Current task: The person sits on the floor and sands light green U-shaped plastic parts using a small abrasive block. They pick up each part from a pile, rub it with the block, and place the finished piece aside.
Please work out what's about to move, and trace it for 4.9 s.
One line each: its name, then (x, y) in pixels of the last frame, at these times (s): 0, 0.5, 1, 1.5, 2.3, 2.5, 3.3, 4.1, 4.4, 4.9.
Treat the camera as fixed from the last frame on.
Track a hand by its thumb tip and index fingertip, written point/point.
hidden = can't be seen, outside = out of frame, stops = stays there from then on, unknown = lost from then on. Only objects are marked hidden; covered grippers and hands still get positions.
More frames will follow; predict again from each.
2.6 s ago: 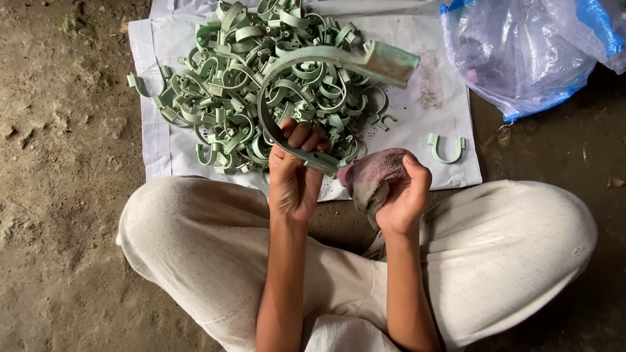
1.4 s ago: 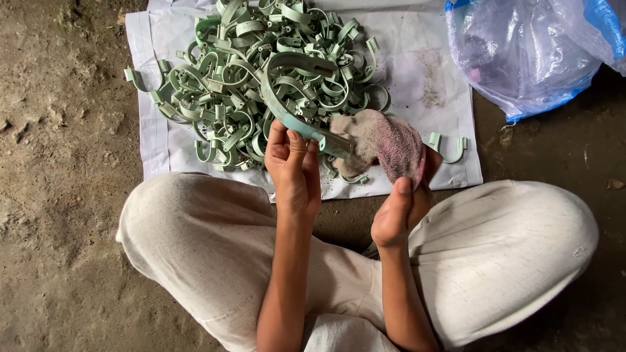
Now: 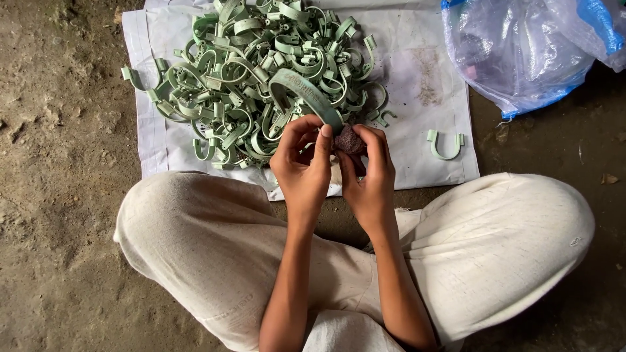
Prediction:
large light green U-shaped plastic clamp: (303, 90) (310, 91) (292, 104) (298, 108) (308, 102) (309, 102) (289, 105) (300, 102) (304, 112) (317, 120)
dirty pink and grey rag: (349, 142) (372, 138) (362, 153) (357, 141) (356, 149) (352, 156) (352, 152) (353, 157) (361, 149) (372, 156)
left hand: (326, 124)/(321, 118) (358, 128)/(346, 109) (340, 123)/(327, 109) (334, 126)/(324, 105) (346, 127)/(339, 105) (347, 131)/(343, 108) (334, 129)/(326, 109) (333, 127)/(326, 102) (307, 119)/(305, 99) (318, 127)/(319, 102)
right hand: (343, 148)/(354, 124) (361, 134)/(362, 123) (392, 129)/(375, 129) (373, 141)/(363, 129) (352, 136)/(359, 125) (352, 131)/(357, 120) (348, 130)/(349, 120) (353, 140)/(352, 130) (382, 138)/(383, 119) (392, 157)/(396, 133)

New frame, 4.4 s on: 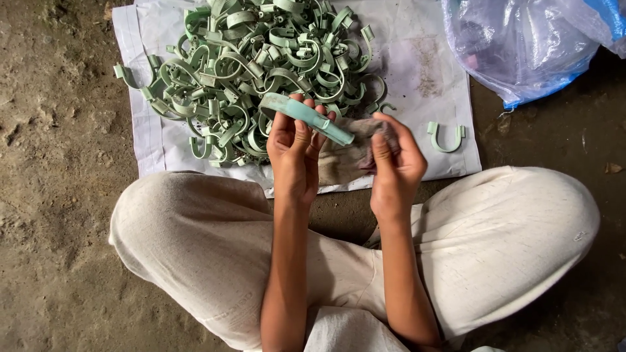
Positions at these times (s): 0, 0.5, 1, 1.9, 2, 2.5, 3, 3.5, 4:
large light green U-shaped plastic clamp: (298, 110) (312, 118) (297, 117) (302, 119) (312, 125) (318, 125) (309, 119) (307, 112) (295, 122)
dirty pink and grey rag: (358, 147) (369, 155) (355, 142) (385, 155) (387, 155) (385, 163) (377, 180) (384, 162) (360, 160)
left hand: (302, 117)/(300, 96) (313, 126)/(314, 99) (323, 131)/(316, 110) (312, 132)/(309, 109) (317, 135)/(316, 112) (322, 136)/(327, 116) (314, 128)/(316, 104) (329, 127)/(323, 105) (324, 127)/(311, 111)
right hand: (380, 135)/(380, 116) (389, 156)/(393, 130) (353, 143)/(356, 118) (432, 140)/(414, 143) (429, 143)/(411, 145) (407, 158)/(400, 148) (371, 167)/(369, 169) (396, 145)/(398, 140) (358, 145)/(362, 139)

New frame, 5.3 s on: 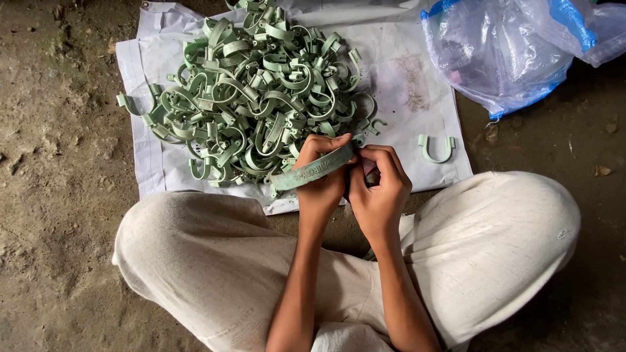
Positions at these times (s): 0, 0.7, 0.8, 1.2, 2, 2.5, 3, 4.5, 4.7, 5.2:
large light green U-shaped plastic clamp: (313, 170) (299, 141) (304, 139) (305, 140) (310, 147) (309, 140) (314, 145) (317, 144) (308, 145) (341, 149)
dirty pink and grey rag: (360, 172) (359, 173) (356, 176) (351, 178) (362, 178) (356, 176) (360, 182) (366, 188) (379, 182) (391, 198)
left hand: (347, 145)/(339, 141) (315, 144)/(306, 128) (311, 145)/(302, 127) (311, 146)/(302, 129) (343, 150)/(333, 138) (329, 141)/(314, 129) (339, 148)/(328, 138) (325, 149)/(314, 134) (306, 150)/(298, 134) (352, 172)/(360, 155)
right hand: (361, 156)/(357, 158) (374, 158)/(377, 156) (362, 161)/(367, 154) (357, 158)/(365, 155) (371, 151)/(375, 165) (363, 153)/(368, 151) (367, 149)/(367, 155) (368, 157)/(374, 168) (395, 148)/(396, 163) (376, 174)/(383, 176)

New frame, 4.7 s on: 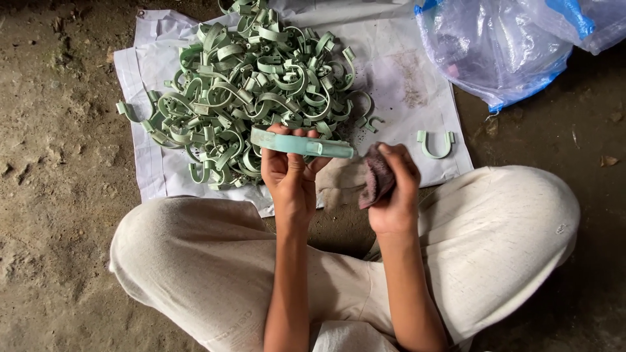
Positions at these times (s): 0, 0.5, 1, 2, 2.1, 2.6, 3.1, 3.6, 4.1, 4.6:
large light green U-shaped plastic clamp: (296, 145) (329, 147) (333, 159) (349, 141) (336, 129) (334, 109) (385, 102) (403, 91) (409, 103) (393, 122)
dirty pink and grey rag: (369, 178) (378, 195) (375, 205) (375, 178) (351, 178) (352, 156) (378, 154) (373, 150) (382, 151) (385, 160)
left hand: (294, 149)/(286, 134) (341, 169)/(348, 152) (346, 187)/(354, 171) (363, 176)/(374, 159) (358, 169)/(366, 148) (340, 166)/(350, 131) (377, 191)/(361, 119) (356, 170)/(370, 148) (371, 179)/(372, 143) (362, 204)/(372, 178)
right hand: (383, 144)/(386, 158) (363, 171)/(370, 172) (360, 186)/(370, 196) (396, 154)/(403, 158) (361, 153)/(363, 153) (348, 150)/(358, 119) (381, 146)/(385, 150) (396, 146)/(394, 135) (399, 142)/(392, 146) (411, 138)/(405, 139)

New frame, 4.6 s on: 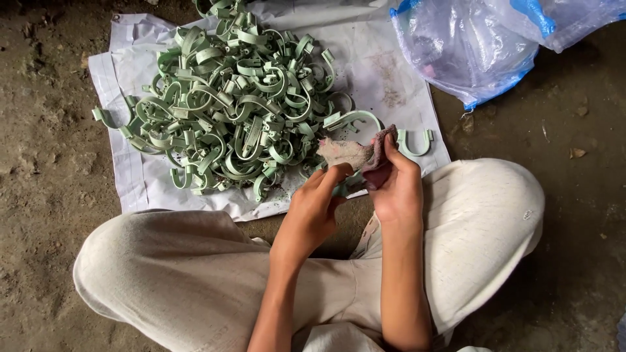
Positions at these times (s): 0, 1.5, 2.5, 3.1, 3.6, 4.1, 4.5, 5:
large light green U-shaped plastic clamp: (370, 119) (349, 136) (360, 120) (353, 134) (346, 123) (357, 124) (370, 129) (369, 132)
dirty pink and grey rag: (364, 156) (354, 152) (351, 158) (357, 160) (340, 166) (337, 151) (356, 164) (357, 163)
left hand: (342, 200)/(351, 174) (337, 173)/(321, 164) (346, 181)/(348, 182) (334, 180)/(343, 163) (325, 181)/(337, 171) (326, 182)/(338, 178) (322, 199)/(344, 199) (323, 189)/(345, 180)
right hand: (388, 135)/(382, 136) (348, 160)/(346, 123) (354, 144)/(350, 147) (364, 146)/(346, 134) (349, 149)/(346, 150) (353, 154)/(346, 149) (383, 146)/(376, 146) (375, 156)/(364, 159)

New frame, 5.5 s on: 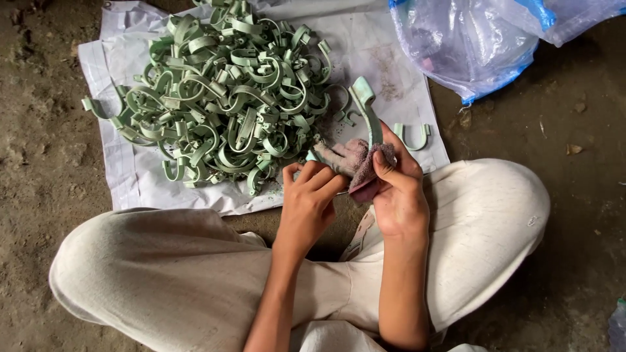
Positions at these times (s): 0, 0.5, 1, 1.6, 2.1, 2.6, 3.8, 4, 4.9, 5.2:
large light green U-shaped plastic clamp: (374, 129) (372, 122) (376, 122) (369, 123) (370, 123) (367, 124) (357, 138) (348, 148) (310, 184) (308, 142)
dirty pink and grey rag: (362, 164) (360, 159) (360, 157) (361, 150) (353, 153) (352, 153) (353, 156) (382, 143) (329, 151) (362, 159)
left hand: (323, 191)/(339, 194) (344, 187)/(349, 180) (351, 181)/(343, 193) (352, 182)/(342, 190) (347, 179)/(341, 188) (344, 177)/(336, 186) (334, 172)/(335, 179) (326, 184)/(320, 189) (271, 191)/(284, 193) (284, 173)/(277, 134)
right hand: (381, 149)/(380, 121) (370, 146)/(395, 107) (381, 133)/(400, 107) (370, 135)/(395, 95) (379, 134)/(386, 109) (371, 135)/(388, 97) (367, 146)/(397, 102) (410, 133)/(433, 103) (357, 166)/(372, 141) (383, 146)/(399, 143)

